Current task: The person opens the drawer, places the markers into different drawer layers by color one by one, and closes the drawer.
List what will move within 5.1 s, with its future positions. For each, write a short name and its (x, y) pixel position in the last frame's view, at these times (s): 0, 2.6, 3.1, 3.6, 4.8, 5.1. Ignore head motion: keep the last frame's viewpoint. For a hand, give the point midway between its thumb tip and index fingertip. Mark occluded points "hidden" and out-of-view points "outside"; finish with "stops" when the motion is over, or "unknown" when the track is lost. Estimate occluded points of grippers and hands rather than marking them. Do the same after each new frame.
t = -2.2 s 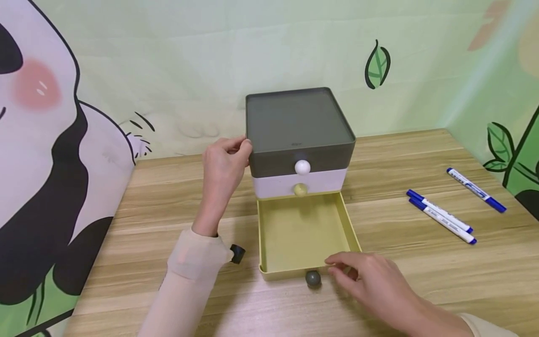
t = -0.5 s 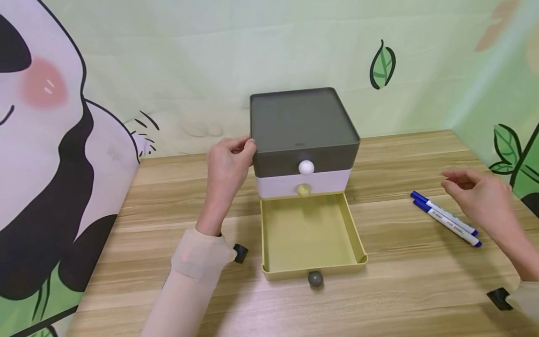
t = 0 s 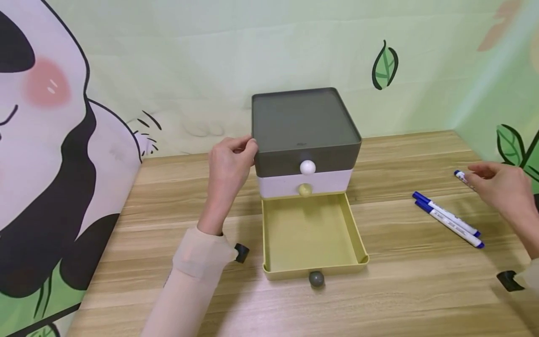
white marker with blue cap: (483, 192) hidden hidden hidden (412, 210) (402, 214)

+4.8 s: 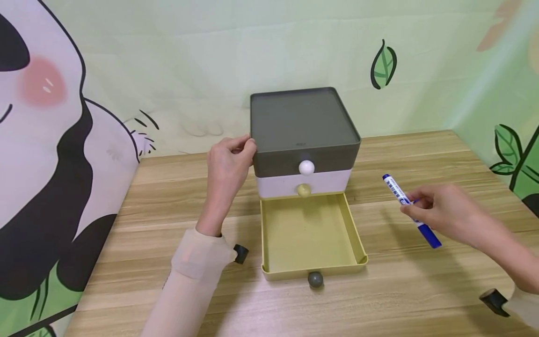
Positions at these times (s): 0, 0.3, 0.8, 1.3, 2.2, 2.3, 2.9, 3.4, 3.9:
white marker with blue cap: (412, 211) (401, 215) (379, 224) (362, 231) (336, 229) (334, 227) (319, 232) (273, 241) (273, 241)
right hand: (389, 204) (379, 209) (360, 217) (345, 224) (324, 222) (322, 221) (317, 217) (322, 209) (369, 194)

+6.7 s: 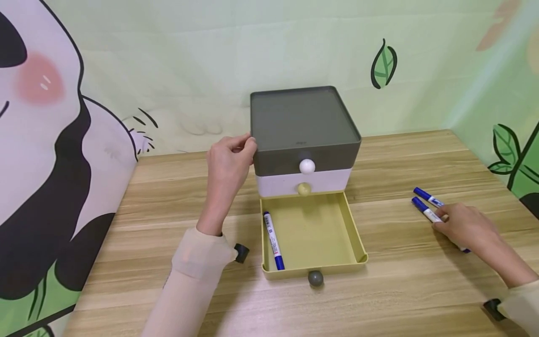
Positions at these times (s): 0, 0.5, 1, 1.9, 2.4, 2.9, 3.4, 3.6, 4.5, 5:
white marker with blue cap: hidden (433, 227) (424, 229) (406, 240) (397, 244) (382, 245) (367, 246) (361, 246) (336, 232) (332, 226)

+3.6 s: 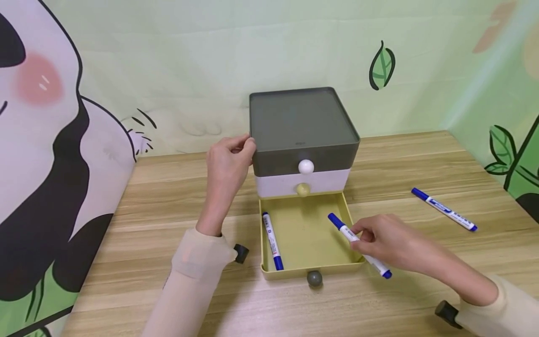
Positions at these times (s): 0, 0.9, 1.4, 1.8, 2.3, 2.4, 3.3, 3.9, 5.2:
white marker with blue cap: (360, 245) (334, 231) (331, 226) (319, 228) (282, 238) stops
right hand: (340, 237) (318, 223) (316, 217) (318, 211) (323, 209) (324, 208) (372, 195) (403, 191) (426, 201)

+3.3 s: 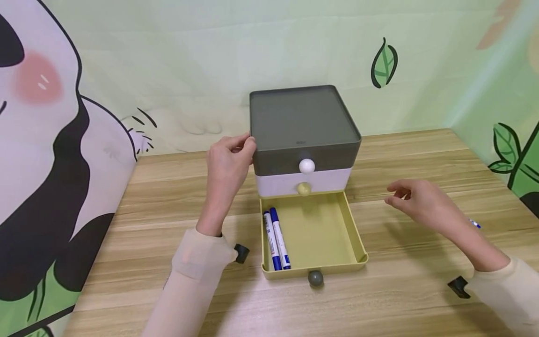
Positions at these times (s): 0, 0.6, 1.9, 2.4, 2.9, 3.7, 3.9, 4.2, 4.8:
white marker with blue cap: (447, 209) (447, 209) (446, 208) (446, 208) (447, 209) (424, 215) (419, 218) (414, 221) (405, 226)
right hand: (374, 194) (406, 190) (428, 200) unknown

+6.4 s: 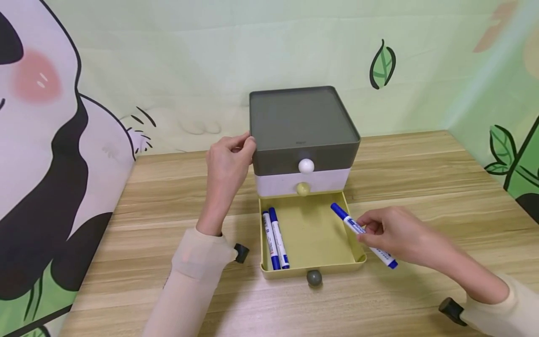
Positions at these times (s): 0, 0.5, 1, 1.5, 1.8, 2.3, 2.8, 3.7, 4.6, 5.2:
yellow drawer with dark knob: (309, 234) (309, 234) (309, 234) (309, 234) (309, 234) (309, 234) (309, 234) (309, 233) (306, 218) (303, 203)
white marker with blue cap: (364, 236) (340, 234) (324, 232) (316, 230) (293, 233) stops
right hand: (345, 230) (324, 227) (311, 221) (306, 219) (308, 220) (309, 242) (308, 270) (303, 269) (301, 254) (298, 232)

